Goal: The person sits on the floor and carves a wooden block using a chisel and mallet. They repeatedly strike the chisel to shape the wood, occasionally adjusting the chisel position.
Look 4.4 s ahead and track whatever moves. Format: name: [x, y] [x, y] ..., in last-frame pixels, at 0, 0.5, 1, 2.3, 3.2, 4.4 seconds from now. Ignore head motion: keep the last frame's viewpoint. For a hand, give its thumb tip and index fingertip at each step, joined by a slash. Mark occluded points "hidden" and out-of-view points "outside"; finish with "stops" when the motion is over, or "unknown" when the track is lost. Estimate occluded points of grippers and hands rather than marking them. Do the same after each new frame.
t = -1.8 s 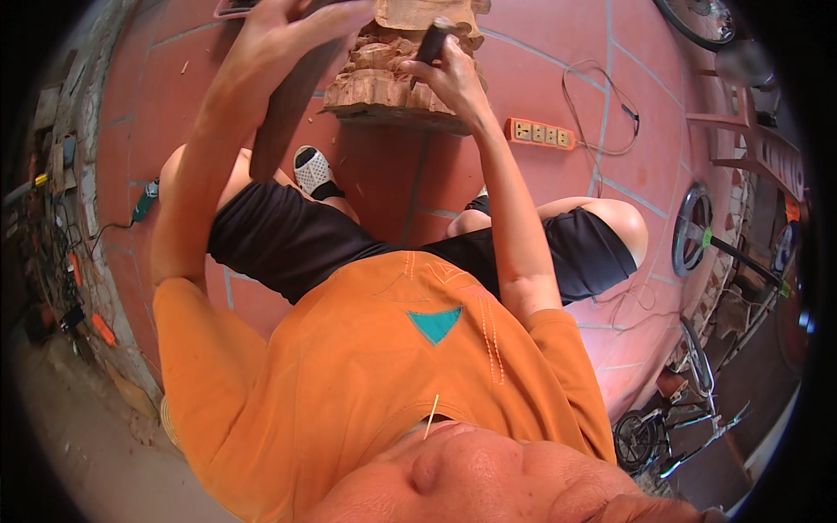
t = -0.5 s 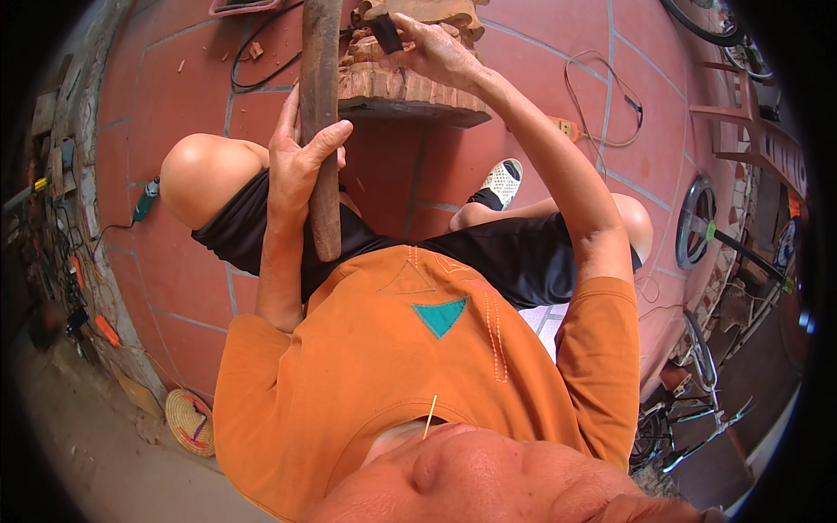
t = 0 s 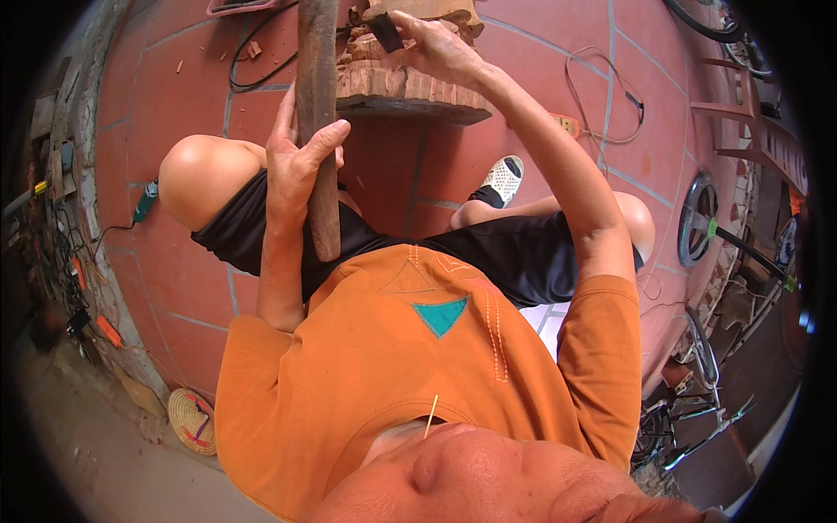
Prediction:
long wooden mallet: [315, 97] [317, 98] [318, 100] [278, 90] [250, 84] [283, 90]
left hand: [347, 122]/[319, 80] [350, 123]/[321, 80] [350, 122]/[322, 80] [321, 109]/[259, 63] [301, 100]/[250, 59] [312, 111]/[262, 66]
right hand: [383, 59]/[378, 26] [382, 61]/[381, 27] [378, 65]/[381, 33] [373, 72]/[369, 39] [369, 71]/[370, 39] [373, 65]/[375, 44]

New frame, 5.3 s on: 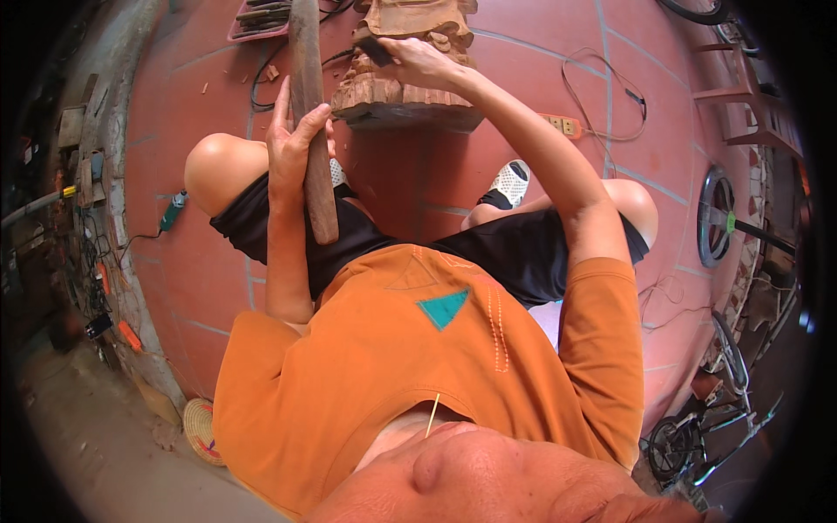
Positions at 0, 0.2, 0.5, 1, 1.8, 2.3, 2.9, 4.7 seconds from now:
long wooden mallet: [307, 99] [295, 100] [279, 99] [289, 97] [303, 108] [307, 108] [287, 102] [286, 111]
dark-handled chisel: [378, 52] [391, 57] [390, 55] [376, 61] [379, 48] [377, 54] [368, 65] [361, 73]
left hand: [325, 108]/[292, 79] [314, 110]/[283, 79] [303, 107]/[262, 74] [314, 109]/[274, 75] [323, 120]/[291, 87] [328, 120]/[294, 84] [314, 116]/[272, 79] [318, 129]/[275, 91]
right hand: [377, 74]/[379, 58] [388, 79]/[390, 58] [385, 76]/[385, 52] [376, 81]/[381, 62] [374, 61]/[379, 46] [369, 75]/[374, 57] [365, 85]/[364, 63] [364, 93]/[359, 70]

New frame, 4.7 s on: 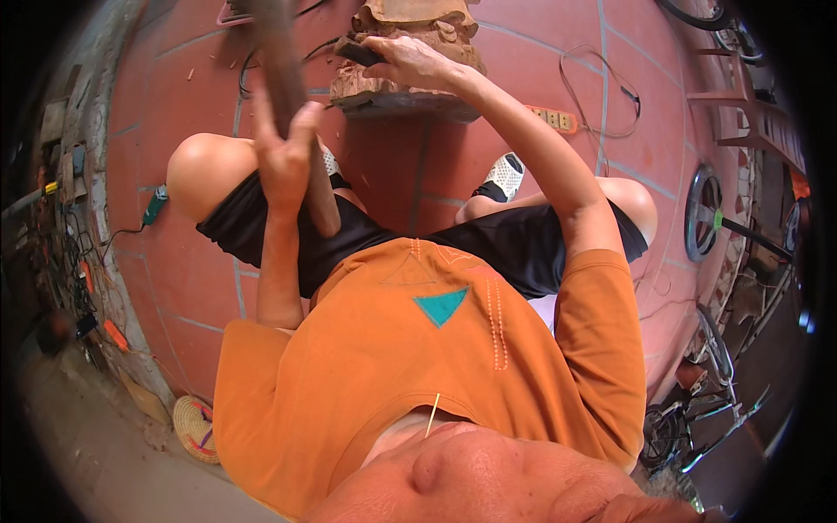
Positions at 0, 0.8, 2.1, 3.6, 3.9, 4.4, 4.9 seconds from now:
long wooden mallet: [288, 89] [306, 93] [276, 89] [376, 12] [371, 12] [403, 19] [457, 36]
dark-handled chisel: [364, 54] [393, 38] [432, 40] [489, 79] [503, 84] [468, 86] [464, 82]
left hand: [322, 108]/[276, 68] [327, 105]/[289, 68] [294, 87]/[267, 43] [385, 43]/outside [378, 41]/outside [394, 51]/outside [450, 64]/[486, 8]
right hand: [366, 73]/[361, 50] [385, 59]/[390, 45] [416, 57]/[423, 45] [476, 72]/[489, 74] [492, 77]/[510, 74] [448, 84]/[468, 73] [445, 81]/[461, 70]

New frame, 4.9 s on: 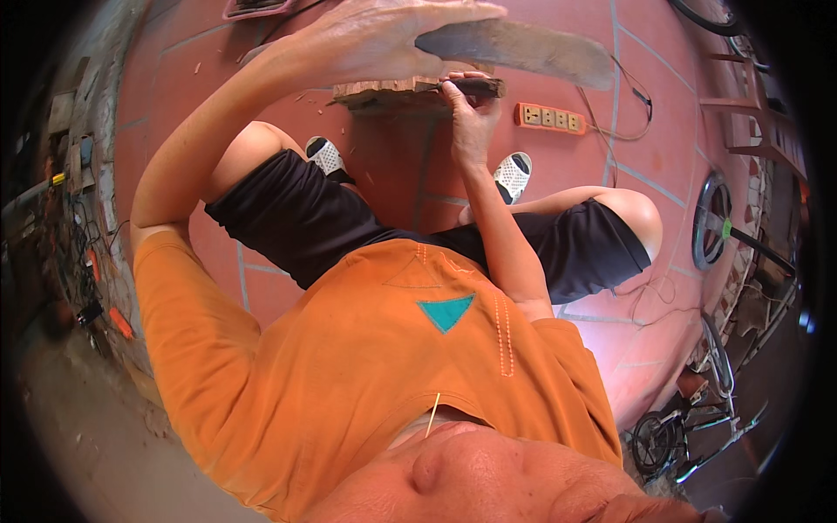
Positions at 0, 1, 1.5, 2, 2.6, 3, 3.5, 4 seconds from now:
long wooden mallet: [451, 41] [443, 11] [464, 22] [474, 31] [422, 12] [478, 4] [486, 7] [448, 15]
dark-handled chisel: [466, 86] [471, 83] [464, 77] [466, 75] [476, 69] [463, 63] stops
left hand: [443, 71]/[483, 10] [443, 39]/outside [456, 57]/outside [472, 63]/[516, 4] [424, 36]/outside [461, 29]/outside [467, 27]/outside [435, 40]/outside
right hand: [445, 84]/[462, 74] [457, 75]/[469, 69] [441, 71]/[451, 65] [440, 70]/[453, 61] [457, 62]/[470, 57] [440, 62]/[452, 57] stops

